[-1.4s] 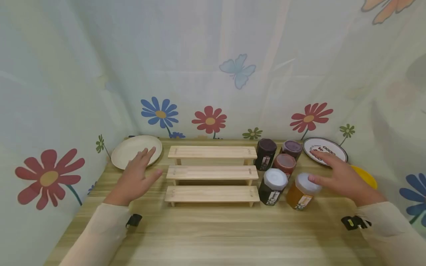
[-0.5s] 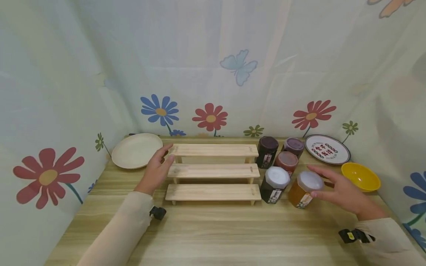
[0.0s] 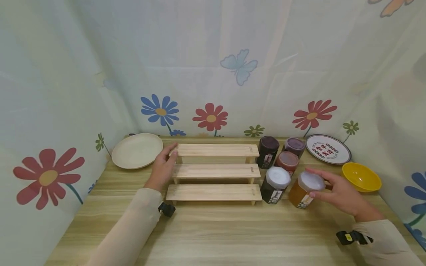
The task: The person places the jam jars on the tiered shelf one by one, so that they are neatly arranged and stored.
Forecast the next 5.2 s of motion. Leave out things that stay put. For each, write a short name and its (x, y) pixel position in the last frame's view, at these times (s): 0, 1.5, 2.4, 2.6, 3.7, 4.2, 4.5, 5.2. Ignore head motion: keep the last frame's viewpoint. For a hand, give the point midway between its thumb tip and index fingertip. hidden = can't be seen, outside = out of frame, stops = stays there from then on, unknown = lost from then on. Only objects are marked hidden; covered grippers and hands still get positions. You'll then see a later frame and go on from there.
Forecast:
orange jam jar with white lid: (306, 189) (314, 176) (288, 152) (280, 150) (261, 145) (260, 142) (258, 141) (253, 140)
right hand: (301, 178) (309, 164) (285, 139) (276, 137) (257, 132) (255, 128) (254, 128) (249, 127)

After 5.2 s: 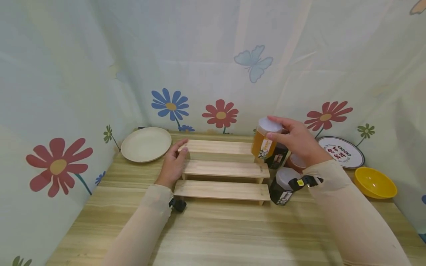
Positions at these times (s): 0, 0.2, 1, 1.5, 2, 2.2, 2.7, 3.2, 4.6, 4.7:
orange jam jar with white lid: (266, 139) (263, 138) (254, 136) (249, 135) (244, 135) (242, 134) (233, 134) (225, 133) (201, 132) (201, 132)
right hand: (262, 125) (259, 125) (250, 123) (244, 123) (239, 122) (237, 123) (228, 122) (219, 121) (194, 120) (194, 120)

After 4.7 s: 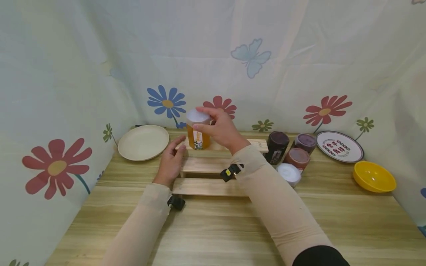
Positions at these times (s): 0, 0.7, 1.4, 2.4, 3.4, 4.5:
right hand: (191, 118) (189, 116) (229, 132) (281, 162) (279, 174) (282, 174)

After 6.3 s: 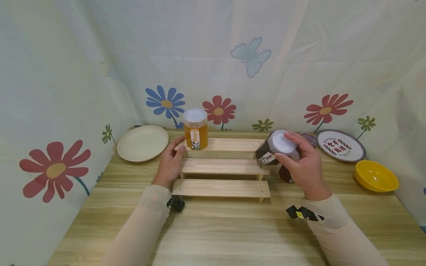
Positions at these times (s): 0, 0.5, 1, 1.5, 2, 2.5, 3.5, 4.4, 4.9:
dark jam jar with white lid: (276, 149) (274, 146) (271, 142) (267, 138) (261, 135) (256, 134) (252, 131) stops
right hand: (275, 144) (273, 138) (269, 131) (264, 125) (257, 122) (253, 121) (248, 119) (258, 116) (279, 135)

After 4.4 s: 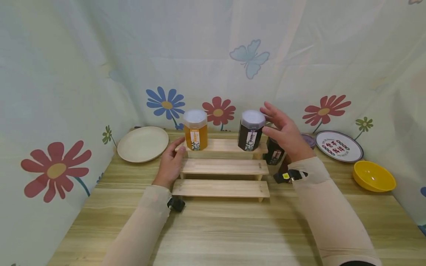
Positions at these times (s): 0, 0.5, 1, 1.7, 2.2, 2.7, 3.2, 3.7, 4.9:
right hand: (257, 116) (278, 135) (290, 143) (290, 148) (289, 150) (288, 152) stops

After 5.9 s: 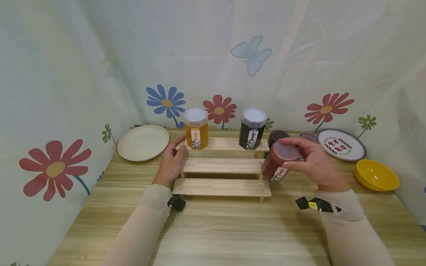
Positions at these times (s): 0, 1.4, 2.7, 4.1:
red jam jar: (280, 162) (266, 160) (258, 159) (250, 159)
right hand: (275, 151) (263, 148) (254, 149) (245, 148)

